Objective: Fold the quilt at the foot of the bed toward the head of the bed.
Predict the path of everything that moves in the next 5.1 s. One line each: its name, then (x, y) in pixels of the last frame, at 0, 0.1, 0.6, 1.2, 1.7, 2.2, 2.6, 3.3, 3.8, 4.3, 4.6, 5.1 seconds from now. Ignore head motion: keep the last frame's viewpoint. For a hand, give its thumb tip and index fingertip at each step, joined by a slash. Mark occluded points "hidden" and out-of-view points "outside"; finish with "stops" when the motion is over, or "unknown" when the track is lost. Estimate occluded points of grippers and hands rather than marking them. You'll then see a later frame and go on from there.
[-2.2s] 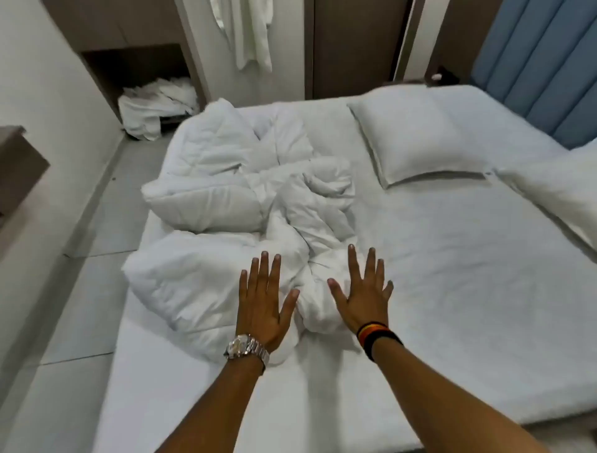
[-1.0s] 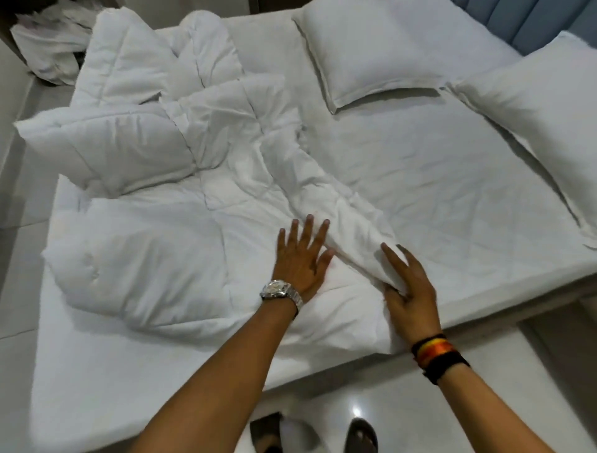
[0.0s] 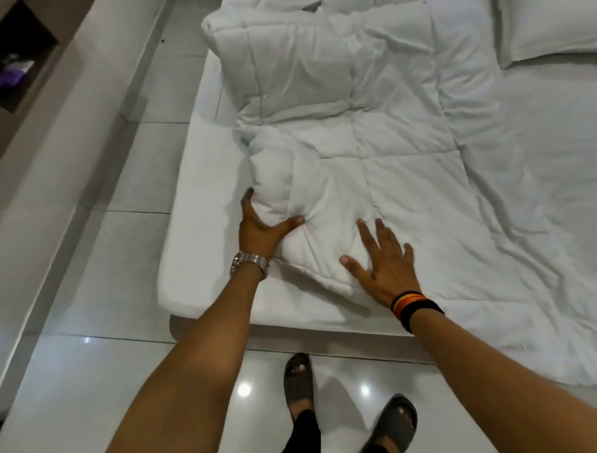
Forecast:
white quilt: (382, 177) (377, 179) (350, 184) (340, 169) (383, 165) (389, 171) (348, 178) (307, 153) (236, 66) (289, 58) (299, 47) outside
left hand: (306, 219)/(254, 186) (295, 219)/(253, 202) (240, 260)/(190, 254) (256, 257)/(212, 245) (437, 256)/(415, 224) (350, 256)/(328, 230) (239, 231)/(206, 231) (229, 187)/(210, 189) (184, 128)/(170, 125) (230, 10)/(210, 1) (273, 23)/(264, 14) outside
right hand: (346, 257)/(362, 222) (347, 245)/(363, 211) (293, 286)/(307, 254) (383, 262)/(404, 235) (481, 271)/(500, 241) (451, 277)/(480, 249) (303, 243)/(321, 214) (249, 220)/(276, 201) (225, 153)/(258, 147) (238, 44)/(265, 37) (239, 72)/(266, 65) (241, 24)/(260, 49)

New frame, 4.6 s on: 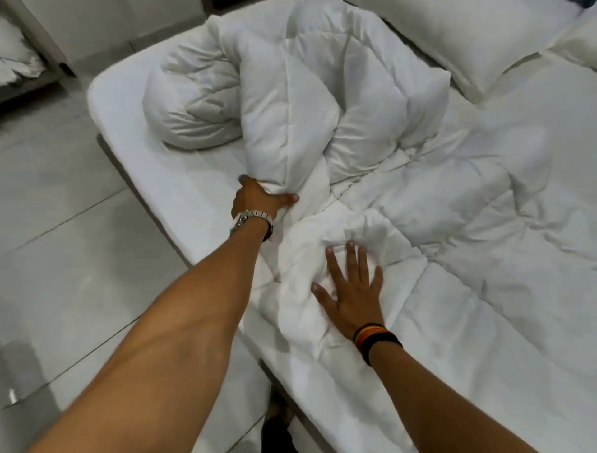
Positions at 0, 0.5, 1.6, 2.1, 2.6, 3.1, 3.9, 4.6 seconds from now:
white quilt: (396, 219) (325, 174) (222, 67) (200, 78) (185, 52) outside (236, 35) (230, 11)
left hand: (301, 196)/(253, 183) (181, 181)/(167, 184) outside outside/(113, 41) outside/(185, 11) outside (265, 1)/(293, 2) outside/(286, 7)
right hand: (317, 286)/(334, 251) (276, 229)/(299, 234) (157, 22)/(187, 9) (150, 29)/(182, 33) (158, 5)/(189, 10) outside (231, 10)/(249, 25) (235, 13)/(246, 30)

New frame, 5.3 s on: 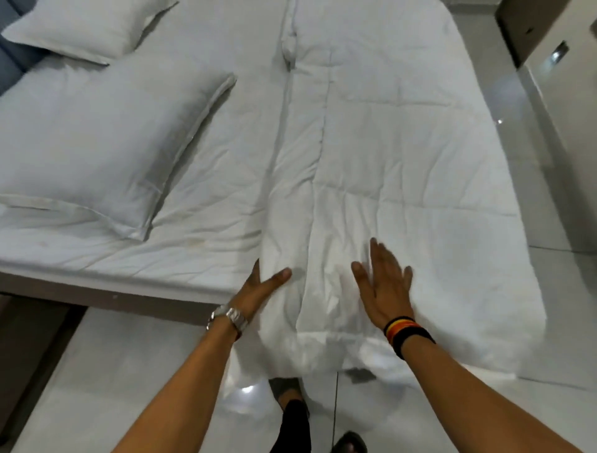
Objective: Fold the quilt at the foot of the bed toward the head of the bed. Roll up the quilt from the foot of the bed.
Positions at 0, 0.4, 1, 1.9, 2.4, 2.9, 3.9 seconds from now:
white quilt: (392, 177) (382, 230) (373, 220) (437, 221) (399, 294) (395, 289) (390, 291)
left hand: (291, 271)/(279, 258) (270, 272)/(265, 278) (265, 320)/(236, 315) (393, 333)/(353, 308) (312, 353)/(334, 345) (302, 355)/(316, 342) (317, 318)/(309, 317)
right hand: (360, 265)/(374, 240) (365, 294)/(378, 262) (418, 331)/(441, 307) (555, 392)/(542, 385) (518, 411)/(489, 394) outside/(503, 430) (433, 330)/(469, 353)

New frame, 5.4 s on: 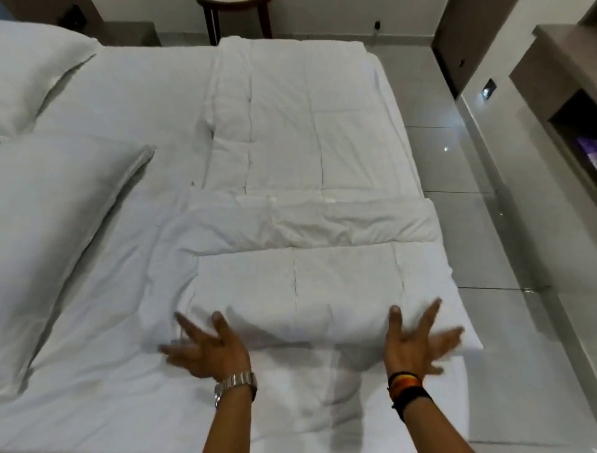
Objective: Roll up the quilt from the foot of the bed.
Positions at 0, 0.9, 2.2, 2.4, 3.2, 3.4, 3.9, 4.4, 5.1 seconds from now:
white quilt: (303, 224) (299, 297) (289, 233) (290, 230) (279, 404) outside (287, 292) (285, 231) outside
left hand: (212, 310)/(179, 315) (192, 377)/(140, 395) (186, 314)/(153, 323) (184, 271)/(144, 315) outside outside (171, 350)/(129, 334) (217, 263)/(179, 305) outside
right hand: (395, 306)/(440, 303) (401, 385)/(451, 381) (365, 329)/(409, 324) (363, 263)/(414, 291) outside outside (406, 362)/(457, 347) (358, 258)/(410, 297) outside

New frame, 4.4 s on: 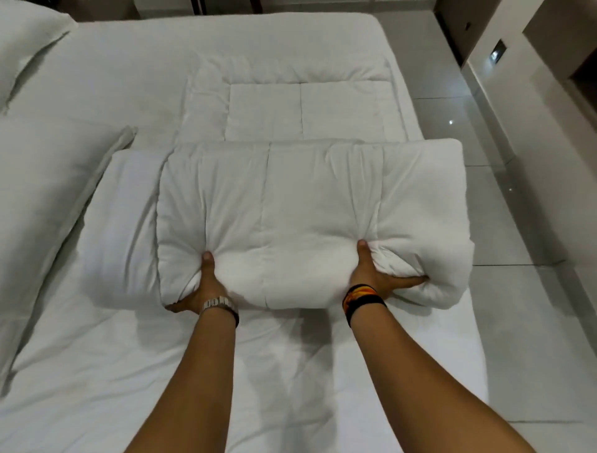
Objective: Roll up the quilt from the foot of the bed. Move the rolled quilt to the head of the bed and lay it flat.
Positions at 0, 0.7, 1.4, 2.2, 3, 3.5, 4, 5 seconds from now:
white quilt: (280, 210) outside (278, 217) (267, 206) (263, 212) (243, 173) outside outside
left hand: (206, 248)/(168, 296) outside (238, 277)/(207, 248) (260, 205)/(211, 224) (280, 214)/(221, 250) (207, 177)/(120, 191) outside outside
right hand: (362, 236)/(422, 277) outside (349, 235)/(369, 203) (281, 168)/(280, 141) (278, 153)/(287, 137) (263, 93)/(273, 89) outside/(21, 97) outside

